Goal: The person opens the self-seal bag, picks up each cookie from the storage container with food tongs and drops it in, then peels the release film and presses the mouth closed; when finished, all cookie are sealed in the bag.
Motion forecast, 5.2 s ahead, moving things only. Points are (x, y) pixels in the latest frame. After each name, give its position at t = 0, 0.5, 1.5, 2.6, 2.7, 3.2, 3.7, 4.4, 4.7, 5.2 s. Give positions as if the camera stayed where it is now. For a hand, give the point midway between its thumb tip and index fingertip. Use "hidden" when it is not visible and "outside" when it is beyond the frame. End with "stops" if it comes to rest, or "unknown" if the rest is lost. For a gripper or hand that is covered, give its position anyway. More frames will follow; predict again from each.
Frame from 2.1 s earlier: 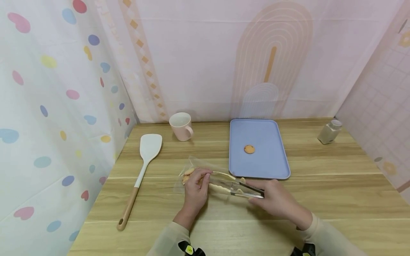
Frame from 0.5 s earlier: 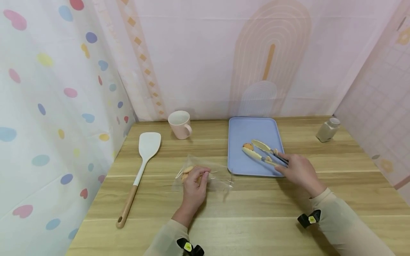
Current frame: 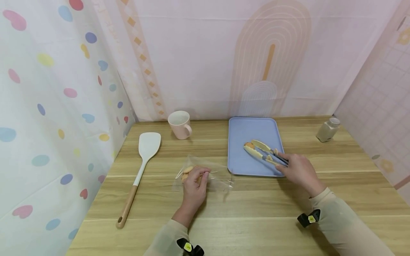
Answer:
metal tongs with cream tips: (270, 156) (272, 157) (252, 189) (227, 181) (230, 182) (225, 180) (228, 182) (272, 186) (286, 177) (314, 169)
round orange cookie: (250, 145) (251, 145) (223, 179) hidden hidden hidden hidden hidden hidden hidden
right hand: (266, 159) (269, 161) (253, 191) (226, 185) (228, 186) (224, 184) (228, 187) (272, 189) (286, 180) (312, 173)

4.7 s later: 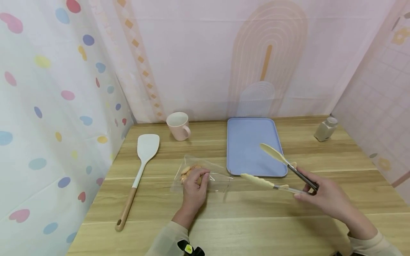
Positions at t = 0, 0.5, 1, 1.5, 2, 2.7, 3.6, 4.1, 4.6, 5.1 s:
metal tongs with cream tips: (284, 177) (313, 168) (320, 165) (321, 166) (319, 166) (324, 168) stops
left hand: (200, 172) (200, 172) (200, 172) (200, 173) (199, 173) (200, 172) (200, 168) (203, 157) (208, 163) (203, 159)
right hand: (285, 180) (311, 173) (319, 172) (318, 173) (317, 173) (291, 166) (208, 187) (207, 189) stops

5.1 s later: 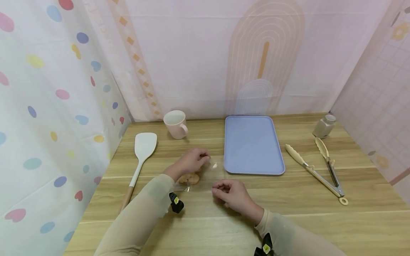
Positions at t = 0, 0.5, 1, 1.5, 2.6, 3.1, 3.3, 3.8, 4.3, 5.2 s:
clear self-seal bag of cookies: (201, 176) (201, 176) (201, 179) (204, 182) (213, 193) (214, 193) (214, 191) (216, 192) (217, 197) (217, 197)
left hand: (201, 158) (194, 154) (188, 159) (186, 161) (191, 168) (199, 163) (195, 161) (192, 162) (200, 168) (203, 172)
right hand: (203, 189) (209, 183) (210, 179) (215, 176) (220, 165) (220, 167) (224, 165) (224, 163) (199, 169) (202, 169)

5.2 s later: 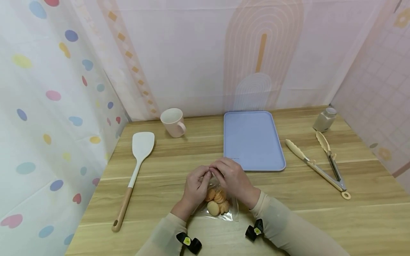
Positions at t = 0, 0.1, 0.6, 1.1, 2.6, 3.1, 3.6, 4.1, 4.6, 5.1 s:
clear self-seal bag of cookies: (217, 196) (217, 196) (217, 196) (217, 196) (217, 196) (217, 196) (216, 192) (213, 188) stops
thin clear release film strip: hidden hidden hidden hidden hidden hidden (225, 157) (235, 146) (258, 137) hidden
left hand: (202, 171) (202, 171) (202, 172) (203, 171) (203, 172) (203, 172) (195, 165) (185, 159) stops
right hand: (201, 168) (201, 168) (201, 169) (203, 167) (204, 167) (207, 165) (220, 151) (237, 138) (257, 131) (292, 140)

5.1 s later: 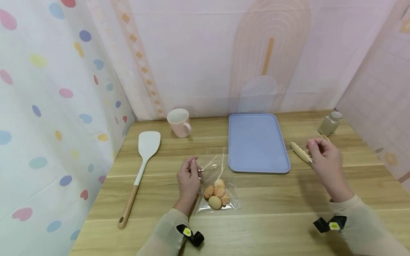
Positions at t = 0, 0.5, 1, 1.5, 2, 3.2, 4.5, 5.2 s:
clear self-seal bag of cookies: (216, 186) (216, 186) (216, 187) (216, 187) (216, 187) (216, 187) (219, 179) (219, 183)
right hand: (298, 142) (304, 162) (265, 175) (244, 175) (244, 173) (224, 156) (225, 160) (226, 155)

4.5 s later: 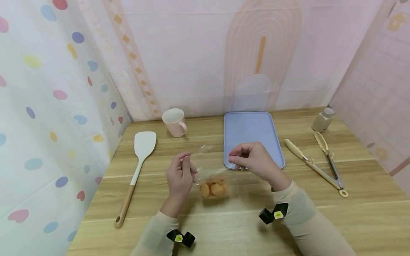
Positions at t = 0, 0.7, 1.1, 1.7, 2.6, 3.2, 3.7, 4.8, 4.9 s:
left hand: (181, 155) (190, 154) (188, 153) (188, 155) (184, 163) (189, 160) (190, 157) (198, 155) (197, 156)
right hand: (219, 158) (221, 153) (221, 152) (222, 152) (222, 154) (223, 154) (223, 151) (199, 159) (200, 163)

